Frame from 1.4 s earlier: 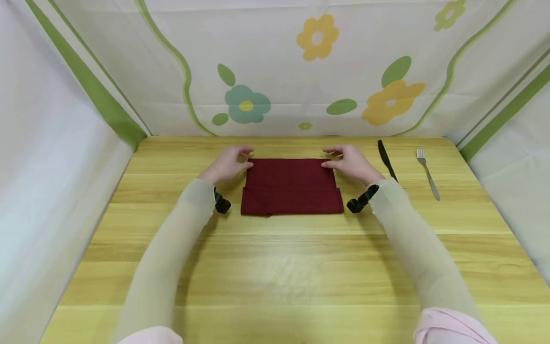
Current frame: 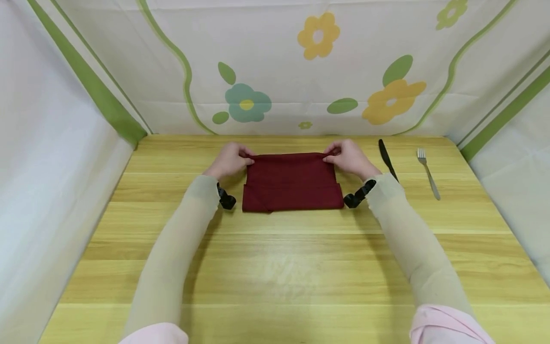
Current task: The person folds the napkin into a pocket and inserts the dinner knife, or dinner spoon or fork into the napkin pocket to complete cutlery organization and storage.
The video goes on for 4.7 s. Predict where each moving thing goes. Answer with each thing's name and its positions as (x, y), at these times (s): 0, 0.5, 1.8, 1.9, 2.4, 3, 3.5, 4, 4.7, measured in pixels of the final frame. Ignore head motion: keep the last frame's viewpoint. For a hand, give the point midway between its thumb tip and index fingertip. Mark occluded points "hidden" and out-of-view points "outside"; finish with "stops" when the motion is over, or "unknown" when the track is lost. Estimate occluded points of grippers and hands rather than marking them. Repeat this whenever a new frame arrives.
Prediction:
dark red cloth napkin: (292, 183) (292, 182) (290, 187) (290, 187) (290, 188) (290, 196) (289, 199) (291, 195) (292, 195)
left hand: (253, 159) (252, 157) (253, 174) (253, 172) (254, 172) (251, 189) (251, 206) (254, 205) (250, 200)
right hand: (325, 157) (328, 157) (330, 166) (330, 166) (331, 170) (334, 189) (330, 213) (319, 202) (264, 199)

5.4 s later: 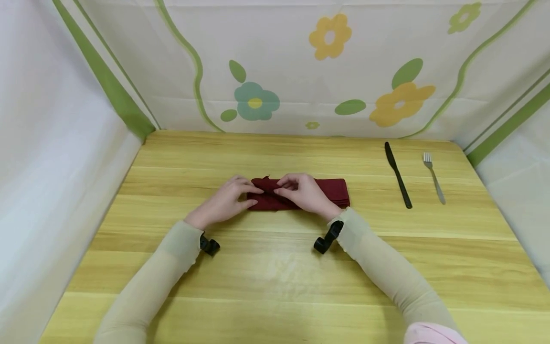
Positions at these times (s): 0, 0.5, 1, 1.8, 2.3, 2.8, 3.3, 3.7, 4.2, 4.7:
right hand: (275, 190) (269, 193) (265, 200) (262, 197) (260, 198) (261, 199) (265, 205) (270, 202) (290, 197) (324, 205)

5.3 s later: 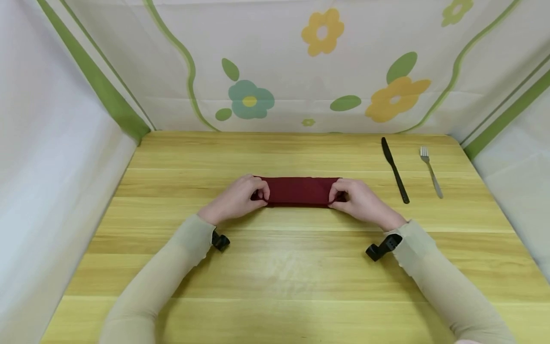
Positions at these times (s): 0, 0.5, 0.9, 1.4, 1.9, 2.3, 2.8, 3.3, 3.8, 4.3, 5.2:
dark red cloth napkin: (297, 192) (296, 192) (296, 191) (296, 192) (296, 192) (296, 192) (298, 189) (302, 201) (304, 210) stops
left hand: (266, 203) (266, 203) (269, 200) (264, 192) (248, 202) (253, 203) (254, 190) (256, 184) (269, 198) (263, 202) (264, 216)
right hand: (331, 206) (331, 207) (323, 201) (323, 208) (335, 204) (336, 206) (339, 202) (346, 185) (339, 188) (345, 195) (339, 205)

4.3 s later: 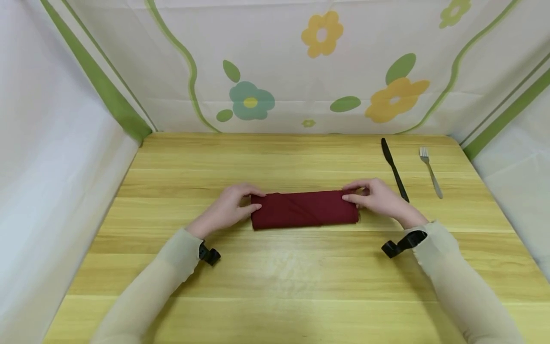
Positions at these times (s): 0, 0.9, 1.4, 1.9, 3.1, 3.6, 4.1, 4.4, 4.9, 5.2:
dark red cloth napkin: (304, 209) (303, 209) (302, 201) (307, 202) stops
left hand: (264, 202) (265, 216) (281, 247) (294, 246) (315, 252) (299, 237) (306, 242) (309, 234) stops
right hand: (345, 195) (339, 205) (329, 176) (320, 171) unknown

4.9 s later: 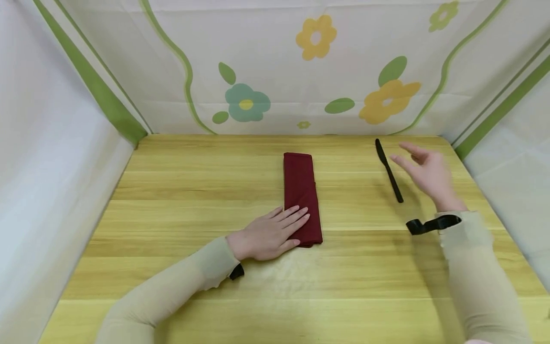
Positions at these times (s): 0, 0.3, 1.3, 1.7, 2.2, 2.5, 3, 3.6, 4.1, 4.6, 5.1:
silver fork: (423, 172) (423, 172) (423, 171) (424, 172) (422, 174) (422, 174) (429, 163) (414, 148) (385, 146) (344, 156) (310, 172)
right hand: (398, 149) (425, 139) (429, 165) (427, 169) (424, 174) (421, 173) (430, 156) (414, 143) (385, 144) (344, 155) (309, 172)

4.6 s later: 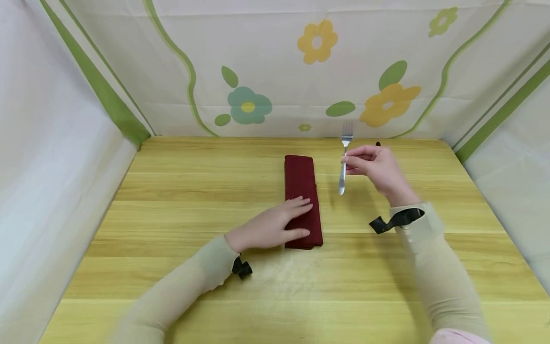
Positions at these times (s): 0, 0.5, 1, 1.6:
silver fork: (345, 159) (311, 174) (305, 179) (317, 167)
left hand: (311, 220) (310, 197) (307, 204) (304, 216)
right hand: (345, 158) (310, 174) (306, 171) (319, 157)

